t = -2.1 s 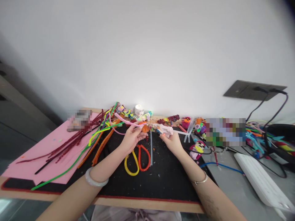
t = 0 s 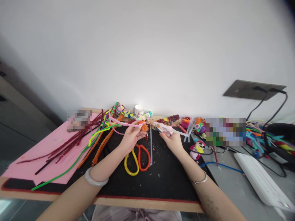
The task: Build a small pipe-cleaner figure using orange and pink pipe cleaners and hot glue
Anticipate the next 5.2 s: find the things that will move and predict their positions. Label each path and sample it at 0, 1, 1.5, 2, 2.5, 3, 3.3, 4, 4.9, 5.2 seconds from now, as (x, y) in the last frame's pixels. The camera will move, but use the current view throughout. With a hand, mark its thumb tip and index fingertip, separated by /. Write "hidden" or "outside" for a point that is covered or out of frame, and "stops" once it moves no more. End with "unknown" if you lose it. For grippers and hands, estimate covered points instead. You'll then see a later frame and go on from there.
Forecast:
orange pipe-cleaner figure: (144, 127) (151, 133) (152, 135) (151, 136) (149, 135) (149, 134) (149, 135) (150, 134) stops
pink pipe cleaner: (125, 124) (171, 146) (171, 134) (168, 132) stops
pale pink hot glue gun: (165, 128) (157, 128) stops
left hand: (142, 127)/(141, 121) (151, 136)/(154, 130) (152, 137)/(154, 131) (155, 143)/(151, 132) (154, 141)/(151, 132) (153, 139)/(150, 132) (152, 139)/(150, 132) (152, 138)/(151, 129) stops
right hand: (161, 132)/(161, 131) (156, 139)/(159, 142) (160, 132)/(160, 137) (157, 134)/(158, 136) (155, 135)/(156, 136) (155, 135)/(157, 136) (155, 135)/(157, 135) (155, 135)/(157, 136) (156, 134)/(158, 134) (157, 133)/(158, 134)

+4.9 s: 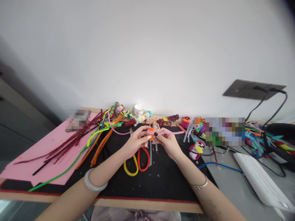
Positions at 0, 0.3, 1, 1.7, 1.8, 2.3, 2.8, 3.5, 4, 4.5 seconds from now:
orange pipe-cleaner figure: (151, 134) (151, 133) (151, 133) (151, 134) (151, 134) (150, 134) (150, 132) (146, 129) (144, 128) (144, 128)
pink pipe cleaner: (166, 133) (166, 132) (167, 131) (167, 132) (167, 132) (166, 134) (165, 145) (143, 126) (141, 129) (141, 131)
pale pink hot glue gun: (156, 128) (156, 128) (156, 128) (156, 128) (156, 128) (156, 128) (156, 128) (158, 133) (162, 128) (165, 130)
left hand: (151, 137)/(151, 128) (151, 137)/(150, 128) (149, 133)/(150, 128) (148, 132)/(150, 128) (148, 132)/(150, 128) (150, 134)/(149, 129) (151, 135)/(151, 130) (144, 129)/(143, 124) (143, 128)/(141, 122) (143, 127)/(141, 122)
right hand: (156, 134)/(157, 134) (157, 133)/(158, 134) (157, 133)/(159, 133) (157, 133)/(158, 134) (157, 133)/(158, 134) (155, 134)/(157, 135) (156, 139)/(155, 143) (164, 136)/(163, 127) (162, 133)/(161, 130) (158, 135)/(157, 128)

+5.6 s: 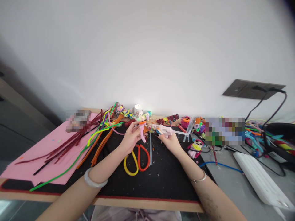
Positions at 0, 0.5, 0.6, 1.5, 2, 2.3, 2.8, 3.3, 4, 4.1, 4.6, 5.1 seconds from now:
orange pipe-cleaner figure: (144, 128) (143, 128) (143, 127) (142, 126) (146, 128) (149, 132) (150, 134) stops
pink pipe cleaner: (142, 131) (138, 130) (137, 130) (136, 131) (153, 145) (163, 145) (168, 137) (165, 138) stops
pale pink hot glue gun: (164, 130) (164, 130) (165, 129) (159, 131) (155, 130) stops
left hand: (142, 127)/(141, 123) (143, 127)/(141, 122) (143, 127)/(141, 122) (142, 126)/(140, 121) (147, 131)/(146, 125) (150, 134)/(150, 128) (148, 133)/(149, 127) (147, 133)/(150, 129) (152, 140)/(151, 130) (152, 139)/(152, 130) (152, 139)/(152, 129) (151, 140)/(151, 131)
right hand: (157, 135)/(156, 129) (158, 134)/(157, 129) (158, 134)/(157, 129) (160, 135)/(159, 129) (152, 142)/(154, 134) (157, 138)/(156, 141) (160, 132)/(160, 138) (158, 133)/(157, 139) (156, 135)/(156, 141) (155, 135)/(156, 141) (156, 135)/(157, 141) (156, 135)/(159, 140)

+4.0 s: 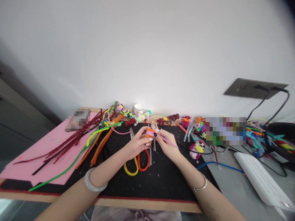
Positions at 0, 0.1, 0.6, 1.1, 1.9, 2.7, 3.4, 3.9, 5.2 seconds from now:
orange pipe-cleaner figure: (149, 134) (149, 134) (152, 135) (151, 135) (151, 135) (146, 129) (144, 128) stops
pink pipe cleaner: (164, 139) (164, 139) (164, 139) (163, 138) (162, 137) (152, 137) (141, 124) stops
pale pink hot glue gun: (155, 128) (155, 128) (155, 128) (155, 128) (155, 128) (155, 128) (160, 130) (163, 130) (163, 130)
left hand: (152, 140)/(151, 130) (152, 139)/(152, 130) (152, 138)/(153, 129) (152, 139)/(151, 131) (150, 133)/(150, 129) (146, 130)/(147, 125) (143, 128)/(143, 123) stops
right hand: (156, 135)/(156, 141) (156, 135)/(156, 140) (156, 134)/(157, 140) (157, 135)/(160, 139) (157, 134)/(158, 139) (156, 139)/(151, 135) (160, 135)/(160, 130) (157, 134)/(155, 131) (157, 134)/(159, 138)

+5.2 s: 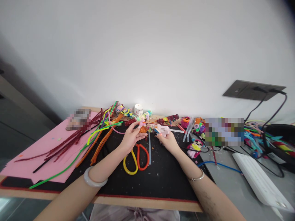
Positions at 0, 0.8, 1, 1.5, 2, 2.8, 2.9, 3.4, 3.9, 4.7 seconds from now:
orange pipe-cleaner figure: (142, 128) (142, 127) (142, 127) (140, 126) (143, 128) (149, 132) stops
pink pipe cleaner: (142, 123) (141, 123) (141, 123) (139, 122) (152, 132) (160, 133) (160, 132) (156, 132) stops
pale pink hot glue gun: (162, 130) (163, 129) (163, 129) (161, 129) (155, 135) stops
left hand: (141, 128)/(141, 122) (141, 127)/(140, 122) (141, 127)/(140, 122) (139, 124)/(138, 119) (144, 127)/(144, 122) (148, 131)/(149, 126) (148, 130)/(149, 125) (152, 137)/(150, 127) (152, 137)/(151, 128) (152, 137)/(151, 125)
right hand: (157, 134)/(158, 138) (157, 134)/(159, 137) (157, 134)/(158, 137) (160, 133)/(160, 131) (159, 138)/(157, 127) (161, 132)/(162, 134) (160, 131)/(161, 133) (159, 132)/(160, 133) (158, 133)/(158, 135) (156, 134)/(156, 136)

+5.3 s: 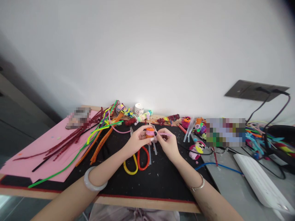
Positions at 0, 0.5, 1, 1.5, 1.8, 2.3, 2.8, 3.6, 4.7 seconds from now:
orange pipe-cleaner figure: (150, 133) (151, 133) (150, 134) (151, 134) (150, 133) (147, 130) (143, 127) stops
pink pipe cleaner: (156, 134) (156, 134) (155, 134) (154, 133) (154, 133) (155, 139) (142, 125) stops
pale pink hot glue gun: (154, 138) (154, 138) (154, 138) (154, 138) (154, 138) (154, 138) (155, 135) (165, 130) (164, 131)
left hand: (154, 139)/(153, 128) (154, 139)/(154, 129) (154, 138)/(154, 129) (152, 135)/(154, 128) (151, 134)/(153, 127) (149, 133)/(151, 126) (144, 128)/(143, 122) stops
right hand: (157, 134)/(157, 136) (156, 134)/(157, 136) (157, 134)/(157, 136) (158, 133)/(157, 135) (158, 134)/(157, 136) (155, 140)/(150, 139) (160, 139)/(157, 129) (159, 134)/(158, 131) (157, 135)/(156, 130)

